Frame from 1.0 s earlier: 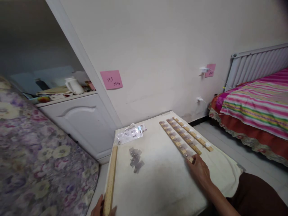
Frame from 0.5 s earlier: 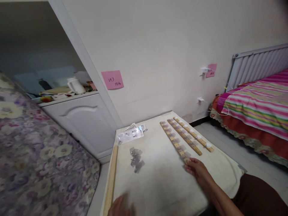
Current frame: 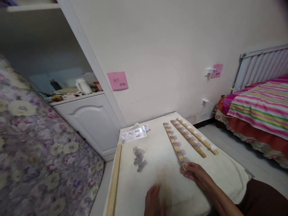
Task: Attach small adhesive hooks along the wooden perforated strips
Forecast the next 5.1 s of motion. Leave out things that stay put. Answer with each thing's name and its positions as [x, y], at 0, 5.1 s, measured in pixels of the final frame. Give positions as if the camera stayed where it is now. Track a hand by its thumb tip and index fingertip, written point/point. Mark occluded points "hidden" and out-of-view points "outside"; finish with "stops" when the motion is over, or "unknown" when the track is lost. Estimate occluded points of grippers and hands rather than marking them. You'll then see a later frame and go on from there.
perforated wooden strip: [175, 144] [122, 172]
right hand: [183, 165]/[185, 166] [191, 171]/[191, 171]

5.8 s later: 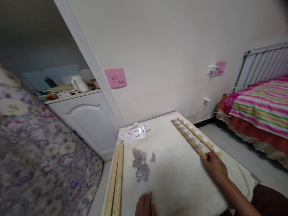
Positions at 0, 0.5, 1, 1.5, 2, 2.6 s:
perforated wooden strip: [189, 139] [187, 138] [187, 138] [186, 137] [184, 139] [156, 165]
pile of small clear adhesive hooks: [141, 165] [140, 158] [140, 157] [140, 157] [141, 165] [141, 165]
right hand: [203, 156]/[205, 158] [198, 156]/[199, 157] [198, 156]/[199, 157] [196, 154]/[199, 157] [191, 157]/[192, 159] unknown

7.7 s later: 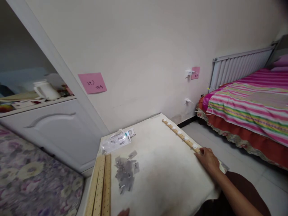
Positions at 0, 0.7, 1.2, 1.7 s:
perforated wooden strip: [181, 136] [180, 136] [177, 138] [172, 144]
right hand: [197, 153]/[200, 151] [193, 151]/[196, 149] [188, 153]/[188, 153] [182, 163]/[181, 161]

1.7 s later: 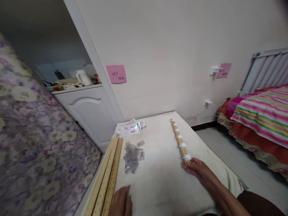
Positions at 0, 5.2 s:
perforated wooden strip: [180, 142] outside
right hand: [187, 162]/[186, 160] outside

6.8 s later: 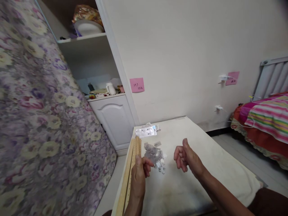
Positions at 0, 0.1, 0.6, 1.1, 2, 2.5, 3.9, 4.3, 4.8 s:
perforated wooden strip: [137, 150] [137, 150] [137, 150] [137, 150] [139, 169] [150, 170] [179, 167] [179, 166] [173, 167]
left hand: [138, 157]/[153, 167] [137, 155]/[152, 166] [138, 153]/[152, 165] [144, 159]/[150, 170] [146, 198]/[141, 192] [155, 209]/[150, 197] [152, 186]/[148, 176] [153, 188]/[149, 176] [151, 190]/[147, 178]
right hand: [185, 140]/[176, 159] [186, 139]/[176, 158] [189, 139]/[180, 158] [182, 146]/[178, 165] [151, 195]/[151, 192] [169, 194]/[164, 188] [212, 172]/[206, 165] [213, 173]/[209, 168] [187, 164]/[186, 165]

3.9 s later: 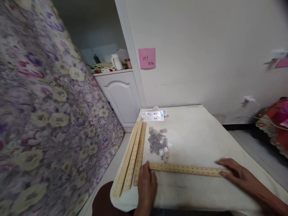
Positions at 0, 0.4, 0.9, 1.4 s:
perforated wooden strip: [188, 170] [187, 168] [179, 170] [179, 173]
right hand: [223, 175]/[217, 165] [224, 175]/[219, 168] [194, 160]/[193, 160] [169, 158]/[169, 161]

